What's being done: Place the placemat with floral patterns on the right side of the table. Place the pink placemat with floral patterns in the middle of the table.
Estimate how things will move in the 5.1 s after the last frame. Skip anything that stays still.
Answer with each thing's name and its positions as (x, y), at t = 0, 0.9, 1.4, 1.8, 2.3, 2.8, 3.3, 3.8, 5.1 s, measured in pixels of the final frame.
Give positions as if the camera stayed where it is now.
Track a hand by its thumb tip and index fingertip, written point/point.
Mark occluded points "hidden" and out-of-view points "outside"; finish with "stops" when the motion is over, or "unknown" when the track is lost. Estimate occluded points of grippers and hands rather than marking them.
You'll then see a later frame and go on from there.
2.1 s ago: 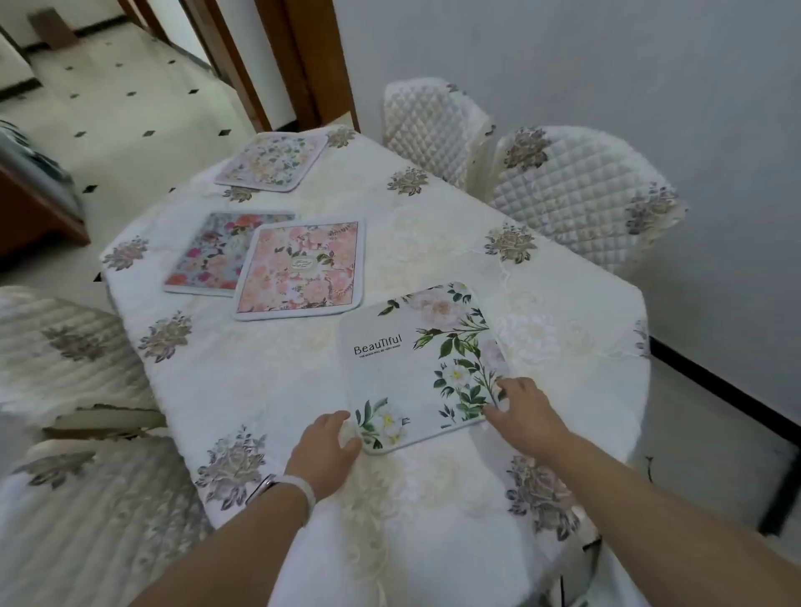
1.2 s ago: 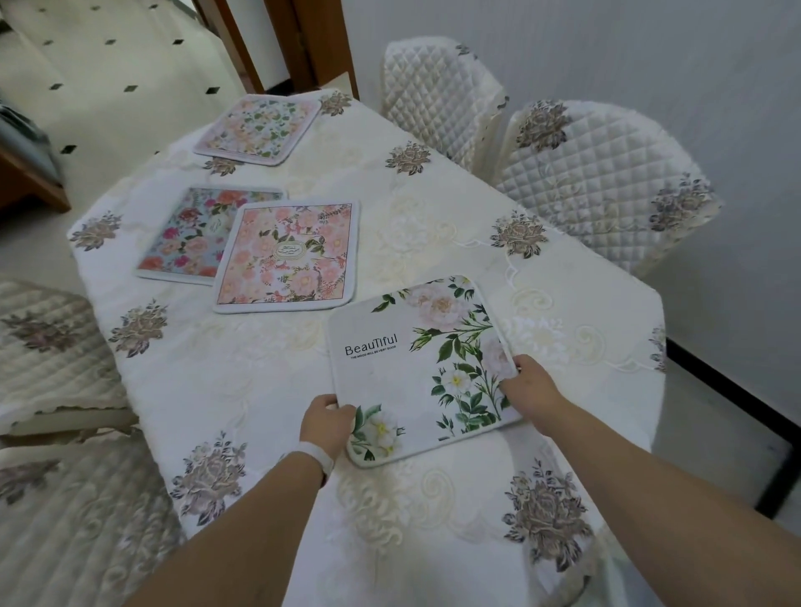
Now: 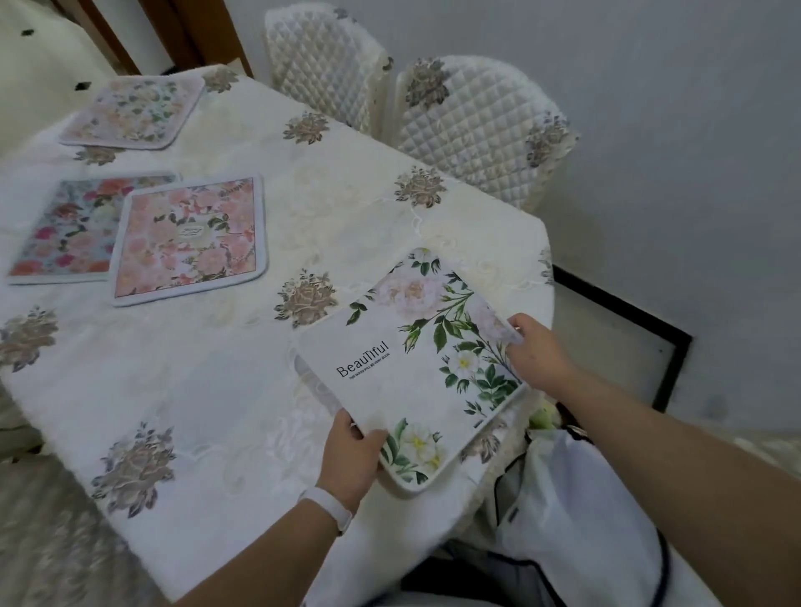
white floral placemat with "Beautiful" text: (412, 359) (437, 382) (438, 380) (444, 384) (441, 390) (440, 389) (441, 392) (429, 377) (429, 377)
left hand: (380, 433)/(373, 410) (389, 458)/(372, 459) (350, 390)/(336, 359) (367, 407)/(346, 373) (357, 418)/(343, 384) (355, 447)/(344, 397) (356, 444)/(343, 396) (260, 427)/(243, 387) outside
right hand: (513, 347)/(506, 341) (536, 359)/(543, 339) (500, 449)/(529, 421) (484, 477)/(502, 437) (486, 498)/(500, 450) (457, 512)/(508, 463) (471, 511)/(512, 460) (388, 420)/(391, 382) outside

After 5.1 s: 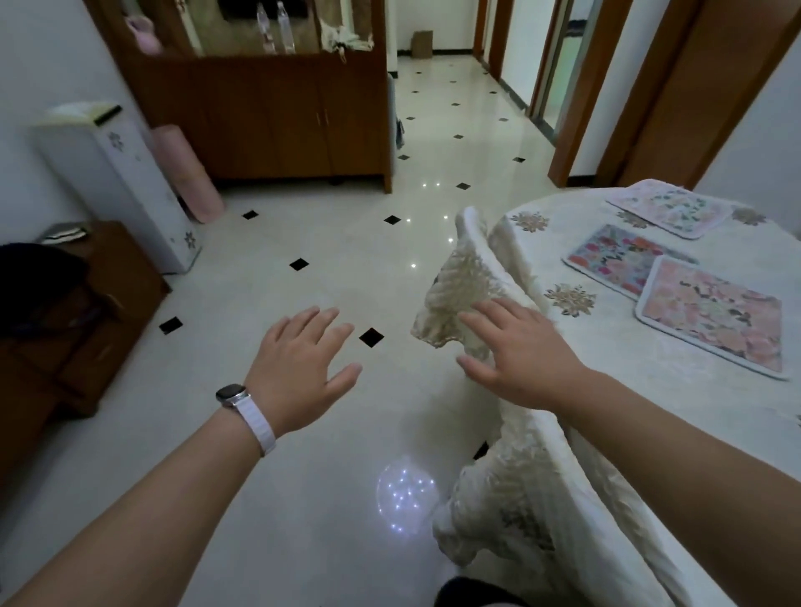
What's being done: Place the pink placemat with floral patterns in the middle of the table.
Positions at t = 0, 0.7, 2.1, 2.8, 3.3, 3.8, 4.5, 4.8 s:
left hand: (356, 365)/(346, 329) (339, 220)/(332, 210) (417, 157)/(433, 153) (538, 172)/(553, 174) (586, 204)/(605, 210) (631, 245)/(640, 249) (663, 274)/(665, 277) (650, 282)/(662, 273)
right hand: (460, 356)/(462, 315) (398, 226)/(402, 209) (450, 171)/(477, 171) (574, 201)/(601, 206) (600, 236)/(629, 250) (635, 287)/(649, 310) (665, 315)/(667, 315) (640, 302)/(648, 303)

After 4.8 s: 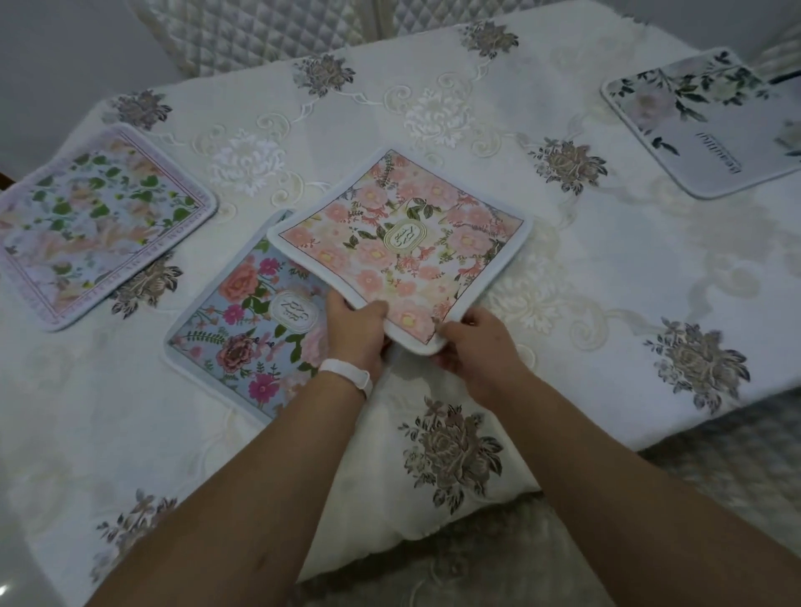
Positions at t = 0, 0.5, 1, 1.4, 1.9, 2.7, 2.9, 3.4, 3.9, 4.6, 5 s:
pink floral placemat: (403, 238) (384, 323) (404, 372) (505, 379) outside outside outside (741, 262) (695, 299) (671, 310) (673, 310)
left hand: (386, 305)/(366, 283) (313, 384)/(298, 333) (252, 445)/(266, 370) (325, 453)/(340, 374) outside outside outside (683, 337)/(672, 268) (645, 349)/(652, 296) (678, 435)/(614, 377) (682, 450)/(608, 389)
right hand: (437, 328)/(438, 317) (515, 335)/(516, 328) (537, 395)/(526, 373) (708, 438)/(728, 407) outside outside outside outside outside outside/(785, 317) outside/(776, 317)

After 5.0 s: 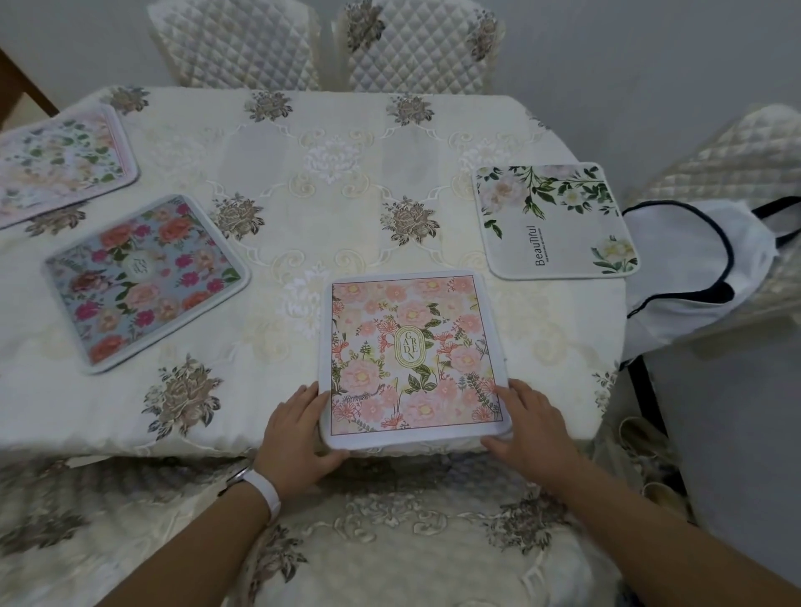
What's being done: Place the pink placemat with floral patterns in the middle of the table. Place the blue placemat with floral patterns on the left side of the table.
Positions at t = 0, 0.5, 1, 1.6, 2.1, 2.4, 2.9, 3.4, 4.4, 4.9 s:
left hand: (348, 456)/(326, 395) (348, 449)/(327, 391) (351, 444)/(328, 384) (215, 432)/(188, 384) outside outside unknown
right hand: (480, 439)/(495, 386) (481, 439)/(497, 390) (484, 430)/(497, 386) (344, 378)/(336, 329) (46, 511)/(20, 417) outside outside outside outside (2, 364)/(65, 347)

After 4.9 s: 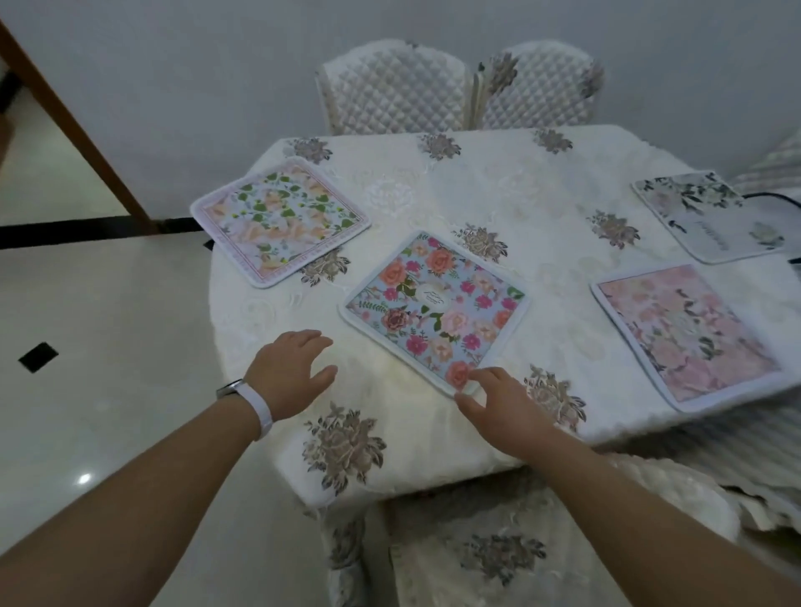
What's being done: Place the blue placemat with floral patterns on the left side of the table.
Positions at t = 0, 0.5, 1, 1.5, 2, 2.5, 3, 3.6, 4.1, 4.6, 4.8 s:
blue floral placemat: (433, 307) (433, 305) (443, 310) (448, 345) (452, 367) (487, 385) (499, 372) (487, 384) (486, 384) (483, 381) (483, 378)
left hand: (332, 367)/(326, 340) (352, 308)/(343, 295) (366, 319)/(363, 316) (400, 407)/(393, 402) (421, 452)/(414, 435) (394, 364)/(386, 356) (440, 421)/(440, 415) (445, 457)/(436, 444) (467, 488)/(431, 443) (466, 486)/(430, 442) (466, 478)/(433, 438)
right hand: (456, 394)/(467, 373) (474, 367)/(489, 363) (490, 368)/(512, 363) (506, 411)/(530, 399) (473, 444)/(485, 427) (547, 451)/(550, 428) (587, 398)/(587, 390) (580, 397)/(576, 383) (580, 458)/(573, 410) (578, 456)/(571, 403) (576, 454)/(571, 402)

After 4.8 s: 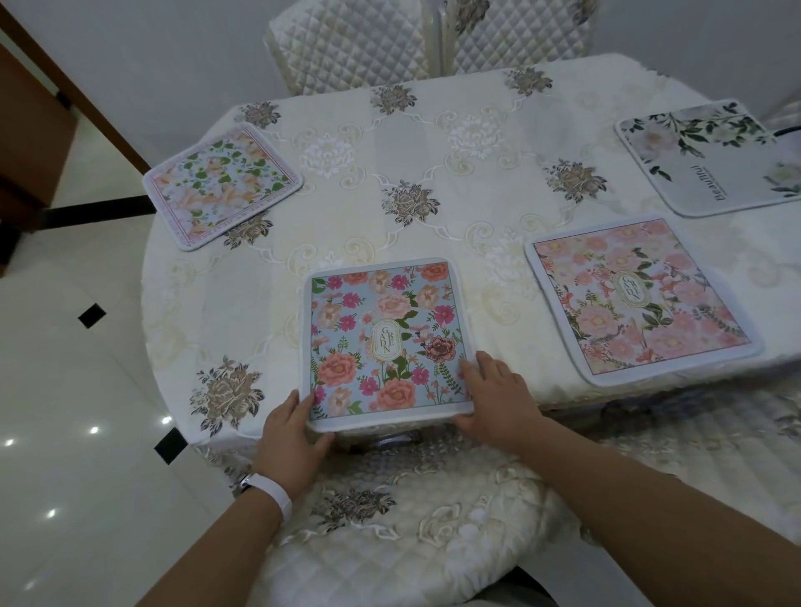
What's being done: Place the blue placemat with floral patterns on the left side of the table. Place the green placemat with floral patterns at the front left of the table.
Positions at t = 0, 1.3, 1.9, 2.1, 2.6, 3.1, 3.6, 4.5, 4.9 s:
blue floral placemat: (386, 340) (366, 323) stops
left hand: (332, 433)/(309, 394) (261, 418)/(245, 386) outside outside outside outside outside (58, 124)/(99, 127) (145, 142)/(161, 141)
right hand: (452, 420)/(463, 367) (374, 365)/(372, 329) (100, 413)/(108, 366) outside outside outside outside/(7, 144) (101, 192)/(140, 190) (188, 209)/(216, 219)

